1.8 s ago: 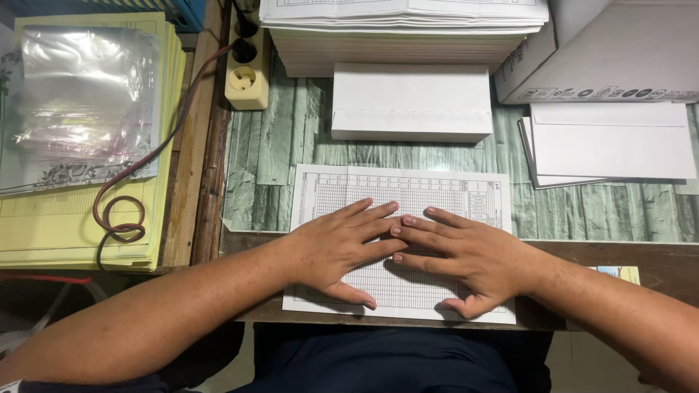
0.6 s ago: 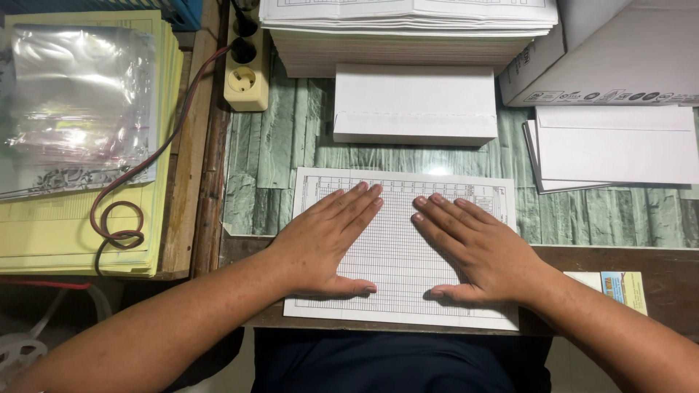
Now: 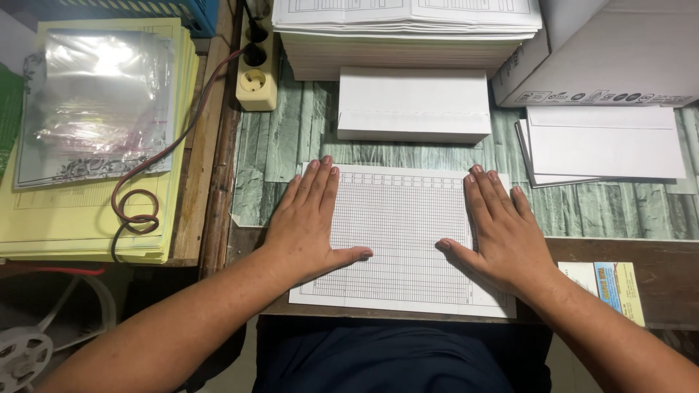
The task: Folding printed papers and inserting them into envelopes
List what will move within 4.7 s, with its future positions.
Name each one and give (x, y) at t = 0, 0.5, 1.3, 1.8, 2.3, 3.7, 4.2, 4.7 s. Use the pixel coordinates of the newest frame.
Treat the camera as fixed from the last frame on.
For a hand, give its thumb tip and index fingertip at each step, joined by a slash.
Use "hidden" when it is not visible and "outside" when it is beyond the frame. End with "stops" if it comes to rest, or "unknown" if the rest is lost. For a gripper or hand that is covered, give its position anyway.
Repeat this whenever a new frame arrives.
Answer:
left hand: (371, 254)/(335, 168) (410, 276)/(403, 220) (360, 266)/(336, 213) (362, 266)/(335, 212) (360, 263)/(335, 211) (383, 259)/(338, 196) stops
right hand: (441, 243)/(469, 174) (409, 270)/(419, 213) (414, 283)/(444, 215) (460, 258)/(493, 212) (361, 269)/(375, 213) (447, 260)/(476, 210) (386, 237)/(390, 175) (432, 232)/(458, 169)

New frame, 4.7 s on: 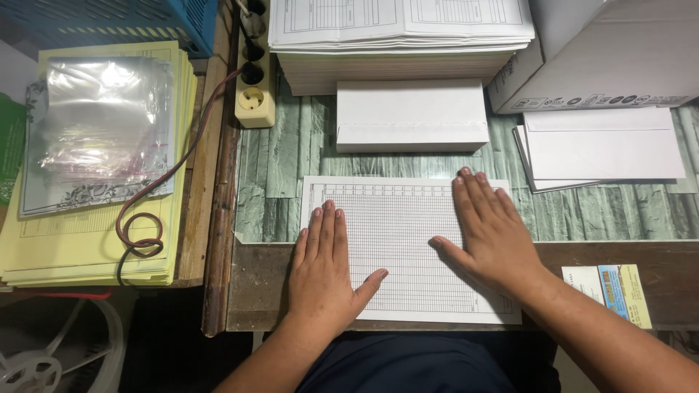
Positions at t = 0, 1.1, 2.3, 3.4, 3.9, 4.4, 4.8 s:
white sheet with printed grid: (406, 249) (406, 249) (406, 249) (412, 269) (484, 58) outside outside
left hand: (386, 270)/(338, 209) (416, 268)/(385, 192) (335, 253)/(303, 204) (332, 262)/(349, 268) outside outside (302, 54)/(318, 34)
right hand: (434, 240)/(457, 177) (437, 241)/(464, 183) (484, 249)/(517, 198) (529, 276)/(482, 256) outside outside (521, 45)/(477, 17)

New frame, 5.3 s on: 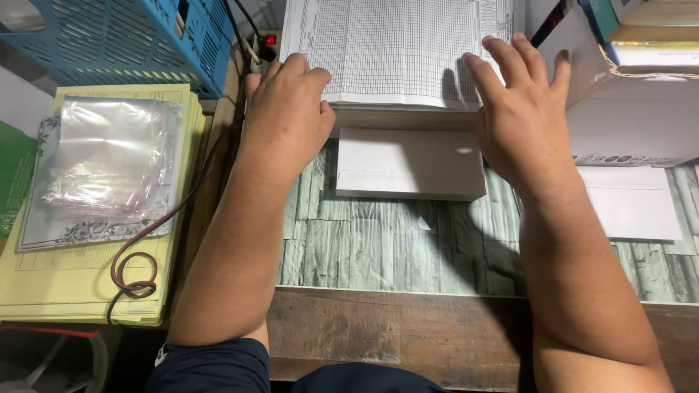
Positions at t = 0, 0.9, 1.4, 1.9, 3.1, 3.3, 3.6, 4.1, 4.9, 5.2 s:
white sheet with printed grid: (401, 46) (400, 40) (403, 46) (398, 77) stops
white envelope: (612, 202) (612, 202) (612, 202) (612, 202) (596, 228) (537, 257) (427, 273) (435, 278) (409, 247) (420, 227)
left hand: (321, 103)/(325, 91) (370, 112)/(371, 47) (393, 124)/(398, 68) (421, 139)/(420, 115) (397, 300)/(393, 299) (400, 252)/(413, 255) (396, 256)/(403, 211) (405, 266)/(384, 195) (373, 236)/(359, 166) (364, 217)/(358, 186)
right hand: (499, 107)/(472, 58) (464, 121)/(439, 62) (453, 122)/(431, 76) outside/(667, 145) (612, 257)/(594, 237) (567, 257)/(561, 249) (433, 283)/(435, 301) (442, 292)/(444, 296) (420, 262)/(425, 232) (448, 240)/(454, 218)

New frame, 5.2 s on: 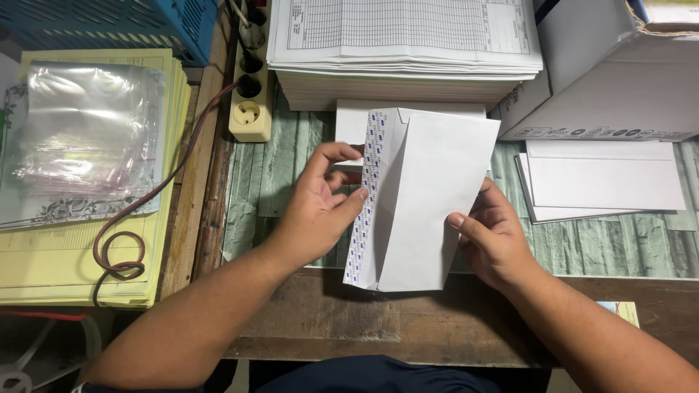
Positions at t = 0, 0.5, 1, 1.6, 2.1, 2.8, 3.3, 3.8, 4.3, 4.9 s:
white envelope: (424, 202) (417, 200) (414, 201) (414, 197) (450, 179) (426, 217) (413, 169) (428, 140) (424, 142) (417, 137)
creased white printed form: hidden hidden hidden (372, 190) (375, 183) (365, 286) (376, 250) (362, 248) (380, 247) (380, 247)
left hand: (364, 192)/(358, 159) (388, 213)/(379, 212) (389, 215)/(374, 214) (391, 214)/(367, 215) (371, 182)/(353, 187) (401, 244)/(405, 239) (384, 194)/(385, 203) (391, 249)/(396, 214) (377, 212)/(365, 193) (349, 181)/(334, 139)
right hand: (451, 216)/(458, 193) (434, 222)/(442, 201) (436, 220)/(446, 204) (440, 215)/(449, 200) (478, 186)/(487, 167) (459, 205)/(461, 178) (488, 185)/(505, 138) (463, 185)/(472, 151) (473, 180)/(484, 136) (474, 170)/(502, 142)

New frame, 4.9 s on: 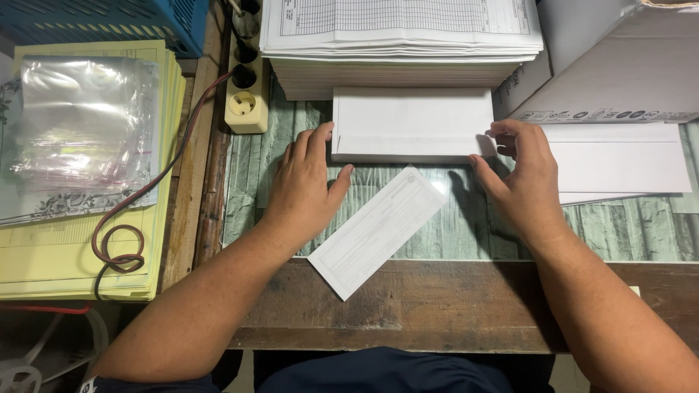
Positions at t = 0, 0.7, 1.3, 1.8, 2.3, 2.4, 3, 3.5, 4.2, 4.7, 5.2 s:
creased white printed form: (377, 233) (377, 233) (384, 240) (383, 247) (379, 246) (382, 255) (423, 266) (424, 255) (422, 257) (412, 263) (412, 263)
left hand: (345, 168)/(330, 126) (350, 174)/(333, 146) (374, 237)/(373, 214) (380, 226)/(380, 223) (390, 216)/(387, 219) (385, 211)/(393, 217) (391, 282)/(381, 221) (381, 293)/(434, 245) (410, 312)/(425, 242) (405, 290)/(370, 204) (386, 301)/(336, 209)
right hand: (473, 155)/(501, 125) (477, 160)/(491, 134) (449, 195)/(447, 179) (436, 201)/(437, 170) (454, 209)/(447, 211) (461, 206)/(456, 208) (522, 229)/(536, 225) (511, 215)/(510, 191) (419, 289)/(418, 222) (436, 267)/(469, 201) (443, 269)/(468, 209)

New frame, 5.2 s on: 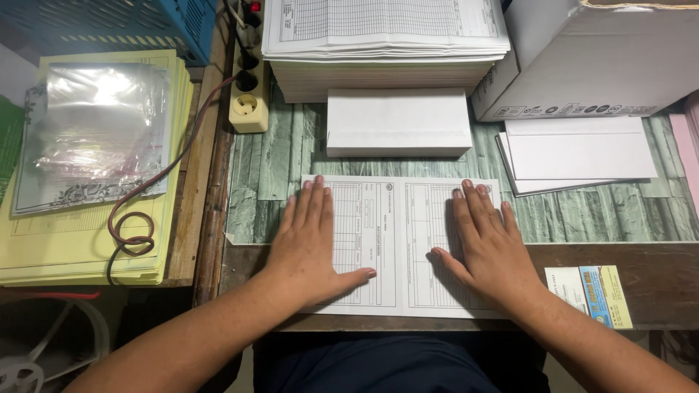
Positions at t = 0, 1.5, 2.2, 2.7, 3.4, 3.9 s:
creased white printed form: (401, 246) (401, 246) (401, 246) (401, 246) (401, 246) (396, 268)
left hand: (378, 279)/(331, 197) (384, 276)/(366, 199) (383, 277)/(365, 199) (383, 274)/(365, 193) (348, 269)/(318, 201) (302, 344)/(324, 296)
right hand: (431, 252)/(453, 196) (428, 259)/(440, 195) (426, 259)/(439, 195) (461, 263)/(478, 214) (419, 284)/(429, 226) (494, 341)/(465, 284)

